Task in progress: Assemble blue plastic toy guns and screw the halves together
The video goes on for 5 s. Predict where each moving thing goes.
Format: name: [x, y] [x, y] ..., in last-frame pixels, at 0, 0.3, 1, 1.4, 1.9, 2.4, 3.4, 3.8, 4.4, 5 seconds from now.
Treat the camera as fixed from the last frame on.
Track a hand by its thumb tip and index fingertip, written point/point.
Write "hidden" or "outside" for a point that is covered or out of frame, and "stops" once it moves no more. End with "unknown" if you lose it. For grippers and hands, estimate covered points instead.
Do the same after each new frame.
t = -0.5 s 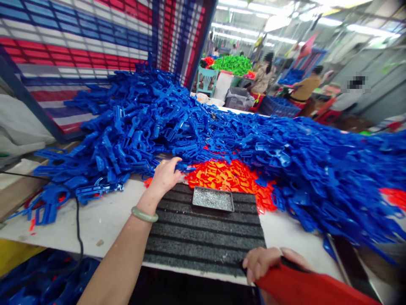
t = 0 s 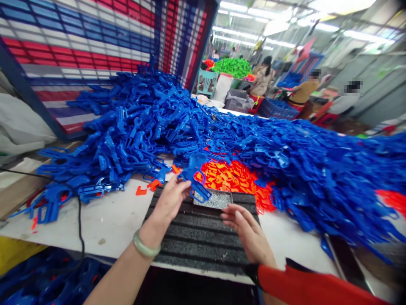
blue toy gun cover half: [195, 176] [224, 199] [258, 201] stops
blue toy gun base half: hidden hidden [165, 163] [174, 178] [207, 238] [206, 241] [207, 237] [206, 231] stops
orange plastic trigger: hidden hidden hidden hidden [227, 183] [220, 210] [209, 234] [208, 235] [210, 236] [208, 233]
left hand: [193, 181]/[191, 175] [197, 193]/[195, 182] [171, 170]/[171, 165] [172, 183]/[168, 172] [197, 235]/[201, 217] [220, 210]/[221, 208] [210, 245]/[212, 239] [210, 246]/[212, 239] [209, 246]/[211, 239] [208, 242]/[210, 235]
right hand: [240, 214]/[231, 206] [236, 210]/[233, 206] [263, 211]/[264, 208] [255, 209]/[260, 202] [226, 182]/[226, 186] [225, 208]/[222, 210] [215, 234]/[212, 232] stops

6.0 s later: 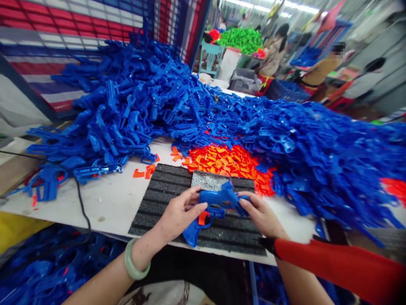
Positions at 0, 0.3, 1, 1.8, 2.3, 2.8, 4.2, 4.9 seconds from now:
blue toy gun cover half: [223, 198] [205, 215] [200, 217] [200, 215] [202, 213] [202, 216] [197, 216] [196, 214]
left hand: [203, 204]/[202, 190] [195, 229]/[195, 221] [195, 245]/[193, 225] [193, 239]/[197, 223] [198, 240]/[199, 222] [201, 188]/[200, 189] [188, 217]/[187, 219] [183, 232]/[185, 235]
right hand: [242, 198]/[237, 193] [227, 216]/[219, 204] [220, 220]/[213, 207] [220, 219]/[214, 207] [220, 210]/[221, 204] [222, 187]/[221, 185] [206, 219]/[201, 217] [200, 226]/[195, 223]

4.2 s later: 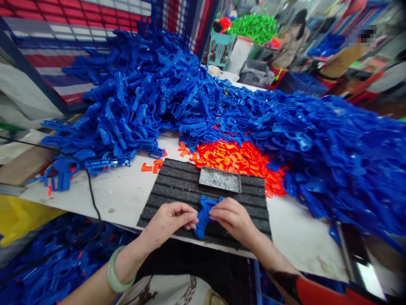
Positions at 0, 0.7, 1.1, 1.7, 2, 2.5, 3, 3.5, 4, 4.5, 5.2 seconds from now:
left hand: [196, 213]/[195, 215] [191, 228]/[193, 231] [192, 224]/[191, 227] [194, 230]/[201, 229] [194, 203]/[201, 196] [212, 177]/[209, 179] [218, 176]/[216, 180] [205, 193]/[207, 189] [200, 196]/[200, 198] [204, 198]/[206, 200] [210, 177]/[207, 179]
right hand: [215, 216]/[209, 214] [207, 223]/[203, 219] [223, 183]/[222, 177] [226, 179]/[223, 180] [228, 178]/[224, 177] [234, 190]/[232, 187] [224, 204]/[221, 204] [226, 203]/[222, 201] [225, 181]/[225, 182] [225, 181]/[223, 180] [227, 178]/[224, 180]

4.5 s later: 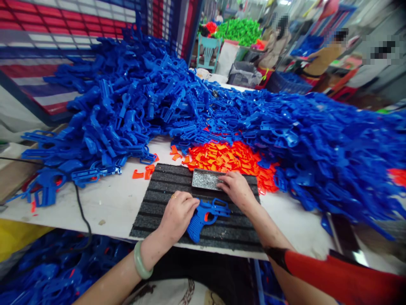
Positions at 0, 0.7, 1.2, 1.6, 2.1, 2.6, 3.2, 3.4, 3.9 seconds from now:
red electric screwdriver: [343, 278] [343, 278] [343, 278] [343, 278] [343, 278] [352, 264] [296, 208] [293, 211] [324, 258]
blue toy gun cover half: [203, 215] [203, 215] [203, 215] [203, 215] [209, 212] [212, 210] stops
left hand: [197, 201]/[200, 203] [203, 179]/[200, 181] [205, 175]/[202, 175] [208, 180]/[204, 183] [209, 218]/[209, 219] [213, 220]/[211, 222] [213, 221]/[212, 222] [212, 221]/[212, 222] [215, 225]/[215, 226]
right hand: [218, 182]/[216, 181] [219, 179]/[217, 181] [230, 199]/[227, 194] [229, 207]/[227, 209] [232, 208]/[228, 206] [285, 239]/[311, 219] [256, 198]/[262, 192] [252, 201]/[258, 195] [280, 245]/[277, 216]

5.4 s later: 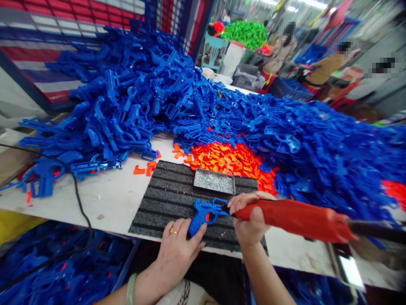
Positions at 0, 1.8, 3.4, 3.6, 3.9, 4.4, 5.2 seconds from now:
red electric screwdriver: [293, 218] [297, 248] [336, 285] [333, 289] [348, 300] outside outside
blue toy gun base half: hidden hidden hidden hidden hidden [138, 145] [213, 218]
right hand: [254, 206]/[257, 195] [240, 228]/[241, 209] [298, 262]/[304, 230] [304, 278]/[299, 233] [350, 297]/[313, 242] [246, 210]/[244, 210] [234, 209]/[233, 213]

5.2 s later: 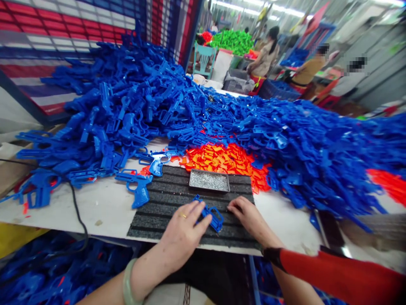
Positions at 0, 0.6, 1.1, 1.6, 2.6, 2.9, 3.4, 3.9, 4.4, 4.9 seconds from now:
blue toy gun base half: [209, 215] [207, 210] [207, 210] [209, 210] [203, 210] [203, 205] [203, 204] [206, 206] [205, 210] [213, 207]
orange plastic trigger: hidden hidden hidden [261, 196] [213, 211] [208, 213] [205, 209] [206, 207] [205, 210] hidden
blue toy gun cover half: hidden hidden hidden hidden hidden hidden hidden hidden [274, 180] [263, 183]
left hand: [201, 228]/[210, 217] [199, 224]/[200, 210] [198, 225]/[200, 212] [197, 225]/[200, 213] [202, 231]/[199, 208] [208, 220]/[210, 205] [206, 217]/[210, 213] [206, 216]/[207, 207] [199, 230]/[204, 209] [208, 208]/[213, 190]
right hand: [229, 206]/[229, 210] [218, 183]/[215, 184] [224, 179]/[221, 176] [263, 198]/[261, 200] [219, 207]/[215, 206] [214, 209]/[211, 208] [212, 210]/[210, 210] [212, 209]/[209, 208] [272, 190]/[276, 183] [268, 190]/[265, 186]

